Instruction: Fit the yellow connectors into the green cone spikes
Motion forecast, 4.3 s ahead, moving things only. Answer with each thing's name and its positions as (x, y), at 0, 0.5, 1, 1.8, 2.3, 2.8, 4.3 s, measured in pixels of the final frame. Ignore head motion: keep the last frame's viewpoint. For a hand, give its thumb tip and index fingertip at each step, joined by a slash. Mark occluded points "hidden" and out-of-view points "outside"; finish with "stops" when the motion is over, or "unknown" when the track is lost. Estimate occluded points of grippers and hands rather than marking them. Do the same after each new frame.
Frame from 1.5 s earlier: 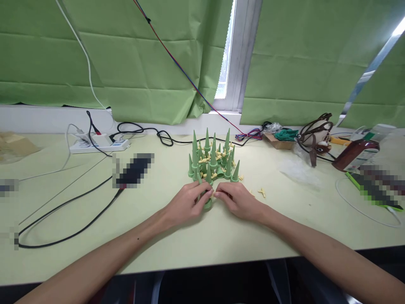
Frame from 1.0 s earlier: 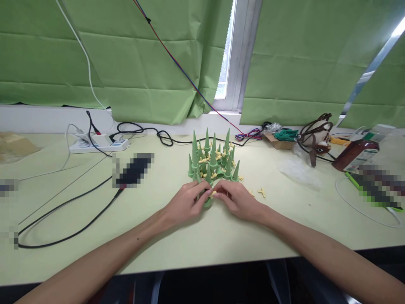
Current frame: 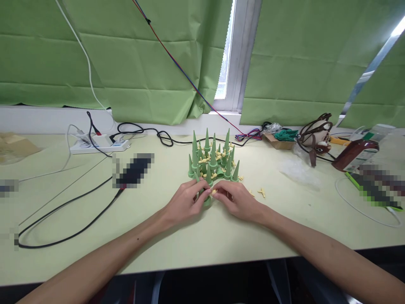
green cone spike: (206, 197) (206, 198) (206, 198) (205, 198) (211, 200) (212, 193) (219, 157)
yellow connector: (213, 193) (213, 194) (213, 195) (213, 195) (217, 198) (218, 206) hidden
left hand: (209, 190)/(209, 195) (209, 191)/(209, 196) (210, 192)/(211, 197) (210, 192)/(210, 198) (214, 196)/(215, 203) (218, 207)/(223, 208) (214, 205)/(215, 212)
right hand: (214, 194)/(215, 197) (216, 194)/(218, 201) (216, 195)/(221, 204) (215, 194)/(222, 204) (217, 186)/(216, 190) (211, 193)/(212, 195) (222, 152)/(221, 156)

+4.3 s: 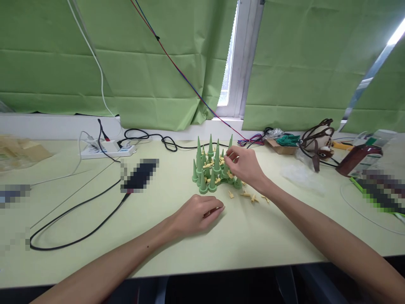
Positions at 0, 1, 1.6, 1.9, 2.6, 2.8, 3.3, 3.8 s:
left hand: (220, 209)/(221, 215) (220, 210)/(221, 217) (220, 211)/(221, 217) (221, 211)/(221, 218) (224, 211)/(219, 219) (225, 211)/(219, 220) (224, 211)/(217, 221) (224, 211)/(216, 222)
right hand: (226, 157)/(226, 160) (225, 151)/(223, 155) (227, 152)/(224, 156) (228, 152)/(224, 154) (244, 186)/(249, 194) (252, 180)/(249, 176) (238, 181)/(242, 180) (232, 178)/(234, 174)

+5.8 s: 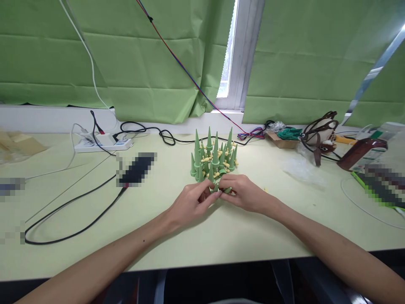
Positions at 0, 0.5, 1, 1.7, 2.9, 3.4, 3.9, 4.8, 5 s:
green cone spike: (239, 171) (239, 169) (242, 169) (232, 167) stops
small yellow connector piece: (230, 190) (230, 190) (230, 190) (230, 190) (224, 189) (226, 184) (224, 181) stops
yellow connector: (243, 189) (243, 189) (243, 189) (243, 189) (243, 189) (243, 189) (243, 189) (243, 189) (234, 186)
left hand: (217, 193)/(212, 197) (212, 190)/(206, 198) (214, 192)/(206, 200) (215, 193)/(208, 199) (215, 187)/(204, 198) stops
right hand: (218, 193)/(222, 197) (231, 166)/(232, 166) (237, 162)/(238, 165) (233, 168)/(235, 166) (226, 192)/(226, 194) (228, 185)/(228, 187) (249, 174)/(243, 179) (248, 191)/(254, 191) (240, 187)/(244, 188)

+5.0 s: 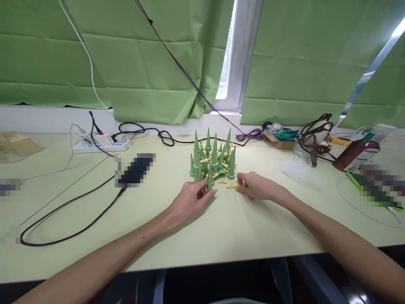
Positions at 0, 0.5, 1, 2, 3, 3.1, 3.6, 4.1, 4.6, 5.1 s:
yellow connector: (233, 186) (228, 183) (229, 179) (220, 188) (223, 183) (222, 183) (222, 183) (219, 187) stops
left hand: (215, 190)/(202, 199) (215, 190)/(203, 199) (213, 184)/(207, 190) (214, 194)/(217, 192) (213, 191)/(211, 181) (214, 193)/(209, 193) (216, 189)/(206, 198) (217, 187)/(203, 197) (217, 187)/(205, 198) (220, 193)/(219, 190)
right hand: (239, 187)/(243, 188) (230, 184)/(234, 181) (227, 181)/(231, 180) (225, 191)/(219, 188) (226, 184)/(228, 193) (225, 184)/(225, 190) (225, 184)/(225, 190) (222, 188)/(222, 194) stops

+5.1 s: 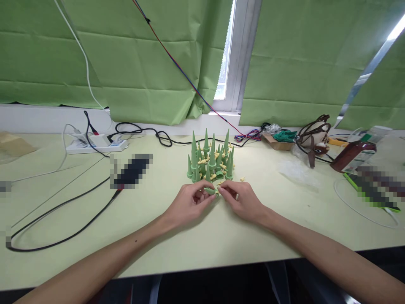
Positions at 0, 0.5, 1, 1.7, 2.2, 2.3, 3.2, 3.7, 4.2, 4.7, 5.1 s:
green cone spike: (211, 192) (213, 191) (217, 188) (216, 198) (217, 196) (217, 199) (215, 193) (213, 193) (214, 199) (220, 188) (218, 198)
yellow connector: (218, 190) (219, 187) (223, 184) (221, 187) (220, 186) (220, 187) (222, 188) (220, 193) (219, 189) (225, 185) (222, 187)
left hand: (217, 196)/(216, 192) (214, 198)/(218, 190) (214, 185)/(207, 205) (219, 196)/(213, 194) (213, 201)/(216, 191) (211, 201)/(216, 194) (212, 187)/(206, 208) (219, 197)/(217, 198) (211, 201)/(220, 196) (211, 190)/(208, 197) (216, 192)/(212, 206)
right hand: (220, 190)/(219, 196) (221, 185)/(223, 194) (225, 182)/(225, 190) (223, 186)/(224, 195) (222, 188)/(224, 197) (222, 188)/(224, 198) (226, 189)/(226, 196) (222, 191)/(224, 200) (221, 189)/(223, 198) (228, 181)/(229, 188) (225, 187)/(222, 191)

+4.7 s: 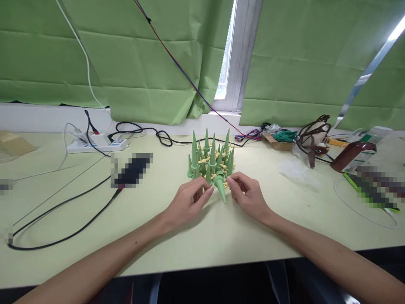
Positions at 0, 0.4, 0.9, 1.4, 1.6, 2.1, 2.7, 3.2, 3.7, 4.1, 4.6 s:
green cone spike: (220, 187) (219, 198) (217, 194) (217, 199) (217, 198) (217, 191) (214, 189) (214, 192) (217, 185) (219, 194) (219, 197)
left hand: (211, 189)/(208, 196) (217, 192)/(213, 205) (219, 199)/(214, 194) (210, 197)/(220, 195) (209, 197)/(217, 192) (212, 183)/(208, 205) (219, 195)/(217, 198) (213, 198)/(220, 192) (213, 191)/(208, 192) (215, 188)/(211, 206) (219, 195)/(213, 193)
right hand: (228, 180)/(229, 188) (226, 186)/(222, 190) (225, 187)/(223, 193) (225, 189)/(225, 198) (225, 189)/(225, 197) (227, 186)/(225, 193) (224, 188)/(224, 194) (224, 188)/(224, 195) (227, 183)/(227, 190) (226, 185)/(223, 190) (225, 186)/(224, 192)

